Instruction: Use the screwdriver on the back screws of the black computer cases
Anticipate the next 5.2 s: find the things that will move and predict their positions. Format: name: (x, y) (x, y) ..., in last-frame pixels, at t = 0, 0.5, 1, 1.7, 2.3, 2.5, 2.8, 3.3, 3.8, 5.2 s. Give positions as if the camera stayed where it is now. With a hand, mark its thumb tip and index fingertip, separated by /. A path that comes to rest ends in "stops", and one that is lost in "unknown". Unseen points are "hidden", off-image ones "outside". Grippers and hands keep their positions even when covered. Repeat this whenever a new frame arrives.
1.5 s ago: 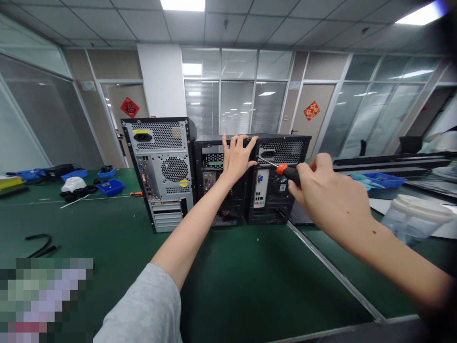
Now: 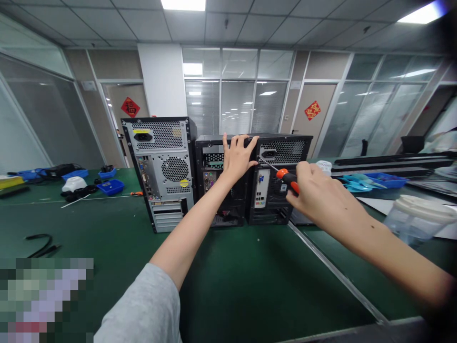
orange and black screwdriver: (286, 176) (288, 174) (290, 171) (290, 170) (289, 171) (289, 171) (289, 171) (291, 167) (291, 166) (287, 172)
left hand: (255, 162)/(258, 137) (254, 163)/(259, 137) (253, 165)/(258, 138) (246, 167)/(251, 134) (244, 165)/(249, 137) stops
right hand: (292, 187)/(295, 182) (298, 183)/(302, 181) (299, 179)/(309, 182) (303, 173)/(306, 176) (290, 178)/(302, 174) (300, 183)/(301, 176) (303, 180)/(304, 176) (303, 177)/(310, 176) (301, 174)/(311, 180) (285, 185)/(298, 174)

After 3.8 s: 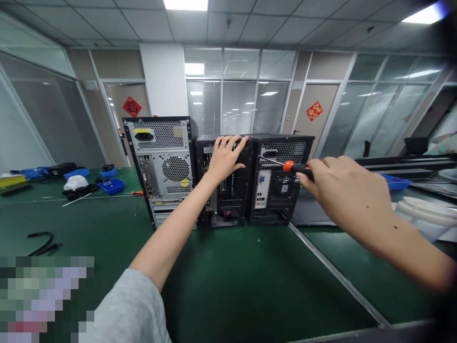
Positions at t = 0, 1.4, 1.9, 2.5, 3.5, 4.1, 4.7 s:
right hand: (302, 175)/(313, 181) (286, 186)/(300, 175) (302, 187)/(309, 179) (303, 182)/(313, 183) (300, 174)/(306, 169) (302, 173)/(303, 173) (295, 187)/(311, 172)

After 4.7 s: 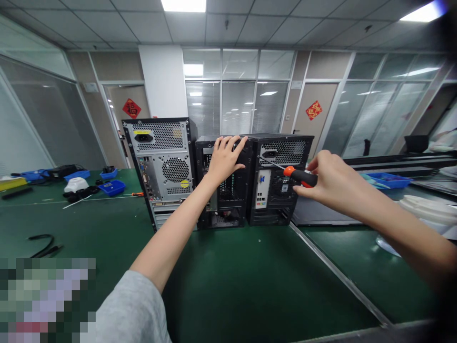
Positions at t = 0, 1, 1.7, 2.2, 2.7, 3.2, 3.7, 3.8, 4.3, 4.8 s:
right hand: (295, 187)/(310, 172) (304, 180)/(313, 176) (303, 178)/(313, 183) (300, 177)/(298, 172) (301, 176)/(300, 175) (302, 173)/(304, 177) (300, 197)/(297, 180) (300, 194)/(295, 178) (298, 178)/(303, 169) (297, 172)/(310, 172)

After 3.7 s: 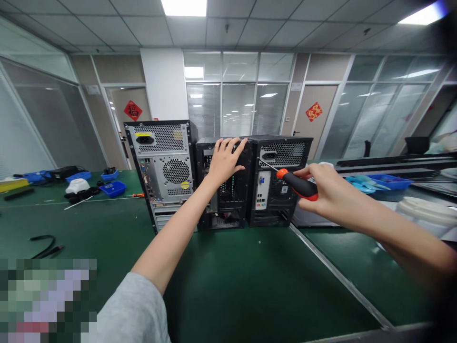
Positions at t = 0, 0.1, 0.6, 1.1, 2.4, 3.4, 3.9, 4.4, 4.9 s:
right hand: (299, 198)/(296, 182) (299, 196)/(294, 179) (297, 180)/(301, 171) (296, 174)/(309, 173) (297, 189)/(298, 180) (297, 179)/(302, 175) (284, 190)/(300, 177) (294, 193)/(304, 184) (293, 187)/(311, 187)

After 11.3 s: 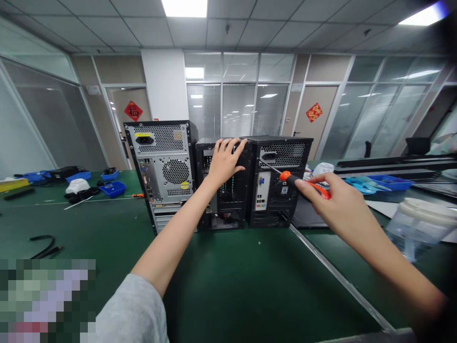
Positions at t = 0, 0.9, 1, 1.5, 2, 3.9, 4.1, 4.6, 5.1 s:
orange and black screwdriver: (289, 178) (290, 172) (289, 170) (285, 173) (285, 174) (286, 175) (287, 174) (286, 170) (286, 171)
right hand: (296, 184)/(309, 189) (309, 189)/(301, 174) (318, 189)/(296, 171) (313, 184)/(294, 171) (294, 185)/(303, 185) (303, 191)/(305, 191) (308, 189)/(306, 188) (301, 187)/(300, 170) (292, 188)/(308, 179)

